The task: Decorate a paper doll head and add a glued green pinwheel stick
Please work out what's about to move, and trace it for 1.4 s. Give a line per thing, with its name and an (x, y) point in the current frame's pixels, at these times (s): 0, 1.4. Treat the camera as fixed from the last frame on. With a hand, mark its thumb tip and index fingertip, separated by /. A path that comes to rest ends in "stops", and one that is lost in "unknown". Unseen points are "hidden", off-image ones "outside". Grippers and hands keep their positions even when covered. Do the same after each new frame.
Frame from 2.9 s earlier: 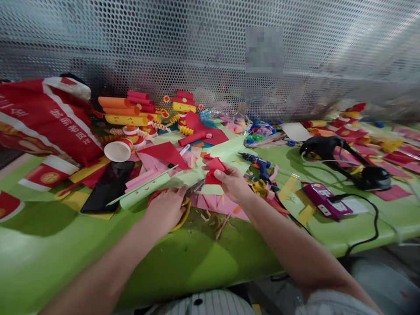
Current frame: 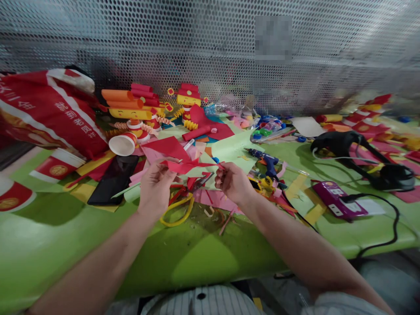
left hand: (178, 166)/(174, 166) (190, 176)/(186, 175)
right hand: (221, 166)/(224, 169) (211, 171)/(204, 174)

